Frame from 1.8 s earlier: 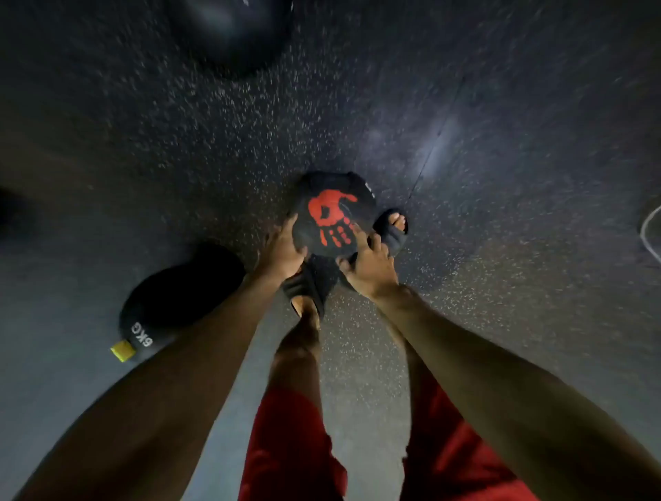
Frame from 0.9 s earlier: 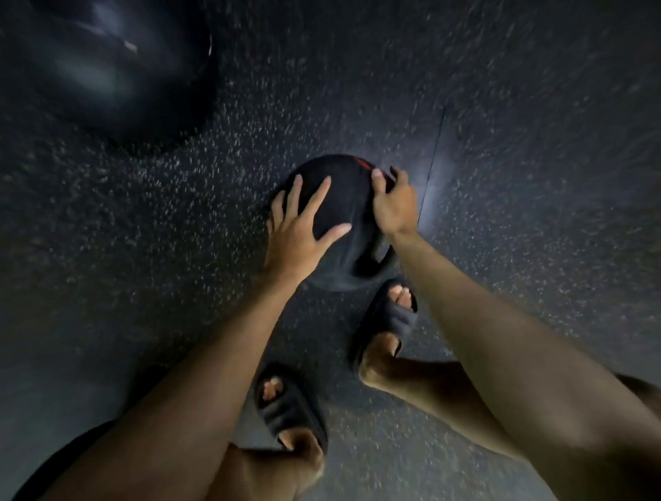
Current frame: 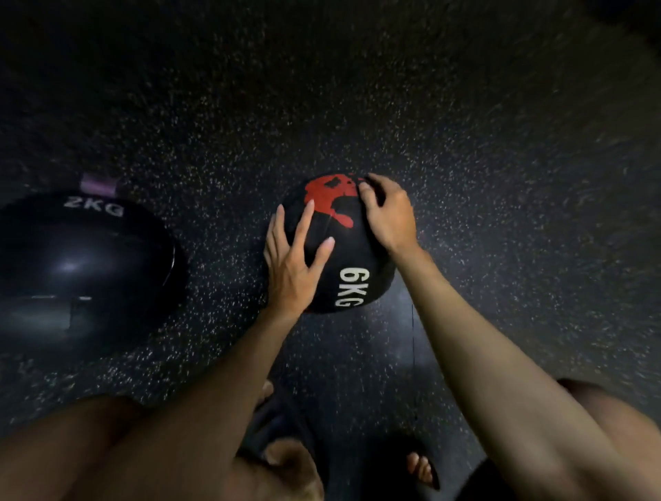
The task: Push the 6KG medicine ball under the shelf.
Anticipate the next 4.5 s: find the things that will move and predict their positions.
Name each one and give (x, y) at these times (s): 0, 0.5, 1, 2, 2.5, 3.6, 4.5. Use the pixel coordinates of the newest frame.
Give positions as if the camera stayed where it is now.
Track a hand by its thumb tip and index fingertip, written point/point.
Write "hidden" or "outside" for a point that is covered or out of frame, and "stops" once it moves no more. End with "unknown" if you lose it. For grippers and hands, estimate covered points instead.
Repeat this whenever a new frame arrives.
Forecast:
black 6KG handled medicine ball with red handprint: (333, 243) (318, 175) (327, 118) outside outside outside outside
left hand: (328, 240)/(309, 208) (286, 128)/(282, 130) (319, 144)/(289, 100) outside outside outside outside
right hand: (362, 186)/(368, 179) (311, 169)/(348, 138) (338, 52)/(358, 49) (357, 8)/outside outside outside outside

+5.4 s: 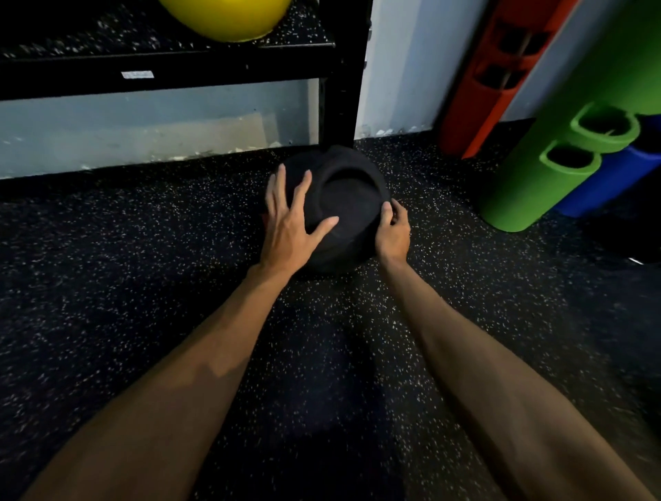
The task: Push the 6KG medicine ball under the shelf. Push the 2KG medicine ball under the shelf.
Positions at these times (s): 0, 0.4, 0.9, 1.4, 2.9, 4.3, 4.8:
black 6KG handled medicine ball with red handprint: (328, 209) (344, 212) (352, 236) stops
left hand: (335, 217)/(305, 176) (363, 226)/(319, 183) (222, 349)/(209, 324) unknown
right hand: (386, 203)/(393, 201) (395, 227)/(408, 227) (372, 336)/(379, 356) unknown

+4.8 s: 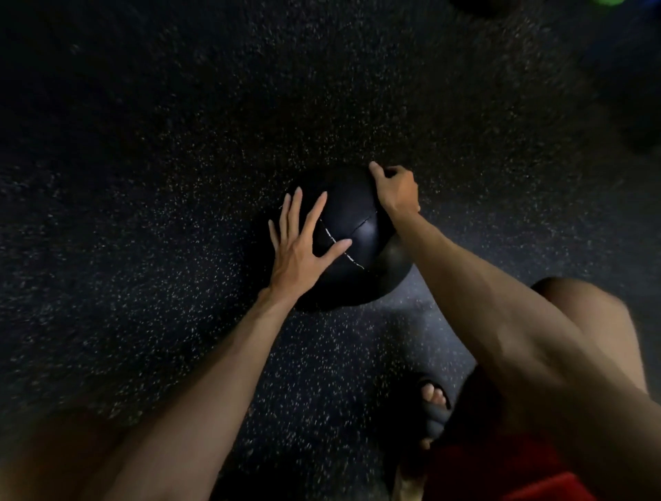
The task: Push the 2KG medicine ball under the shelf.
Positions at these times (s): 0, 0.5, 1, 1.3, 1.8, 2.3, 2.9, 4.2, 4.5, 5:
black 2KG medicine ball with purple tag: (346, 236) (362, 178) (358, 141) (351, 113) (369, 65) (394, 31) outside outside outside outside
left hand: (347, 243)/(321, 198) (356, 113)/(334, 110) (366, 126)/(339, 91) (347, 63)/(328, 56) (368, 45)/(358, 21) outside outside outside outside outside
right hand: (374, 162)/(384, 173) (382, 132)/(396, 120) (387, 73)/(392, 87) (372, 67)/(385, 62) (407, 40)/(427, 48) (437, 12)/(442, 23) outside outside outside outside

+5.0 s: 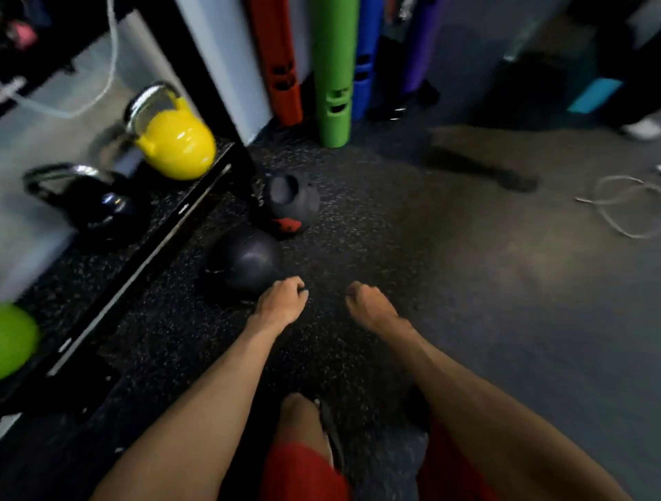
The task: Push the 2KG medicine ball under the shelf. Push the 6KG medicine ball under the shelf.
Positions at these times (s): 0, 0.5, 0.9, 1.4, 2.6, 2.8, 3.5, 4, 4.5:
left hand: (307, 291)/(303, 289) (526, 388)/(513, 378) outside outside outside outside outside outside outside
right hand: (348, 297)/(351, 298) (585, 456)/(577, 451) outside outside outside outside outside outside outside

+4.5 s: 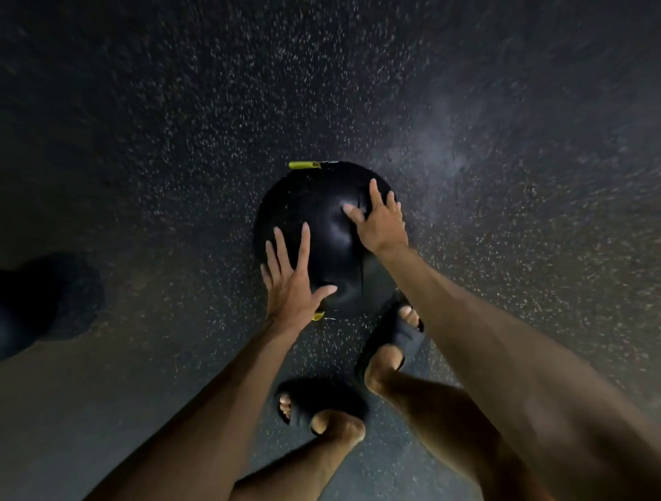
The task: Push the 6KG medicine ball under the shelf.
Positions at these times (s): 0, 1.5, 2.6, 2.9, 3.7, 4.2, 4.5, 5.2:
large black 6KG medicine ball with yellow tags: (328, 240) (324, 95) outside outside outside outside outside outside
left hand: (337, 285)/(305, 224) outside outside outside outside outside outside outside
right hand: (351, 204)/(377, 183) (324, 25)/outside outside outside outside outside outside outside

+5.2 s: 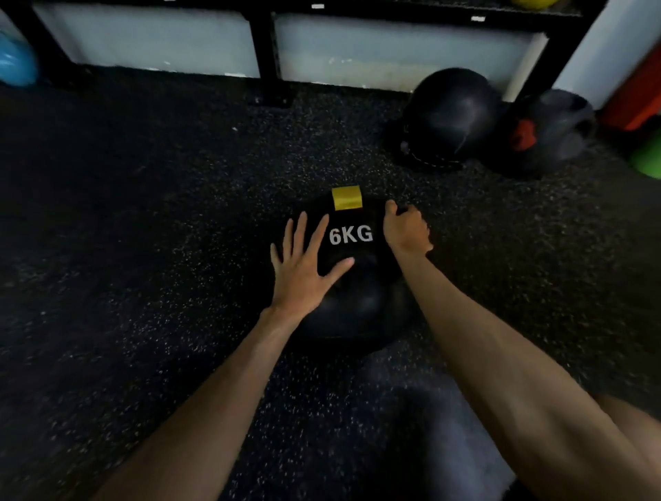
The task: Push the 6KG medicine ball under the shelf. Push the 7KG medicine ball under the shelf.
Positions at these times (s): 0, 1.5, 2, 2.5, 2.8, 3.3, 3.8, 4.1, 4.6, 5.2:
large black 6KG medicine ball with yellow tags: (349, 271) (339, 151) (334, 123) (340, 92) (350, 91) (346, 72) (344, 44) (344, 44) hidden hidden
left hand: (350, 256)/(323, 216) (339, 107)/(332, 106) (324, 94)/(316, 87) (331, 89)/(317, 72) (350, 72)/(337, 55) (336, 77)/(332, 65) outside unknown
right hand: (392, 199)/(404, 207) (353, 142)/(381, 132) (345, 121)/(368, 105) (352, 80)/(371, 69) (371, 85)/(388, 78) (370, 80)/(377, 81) outside unknown

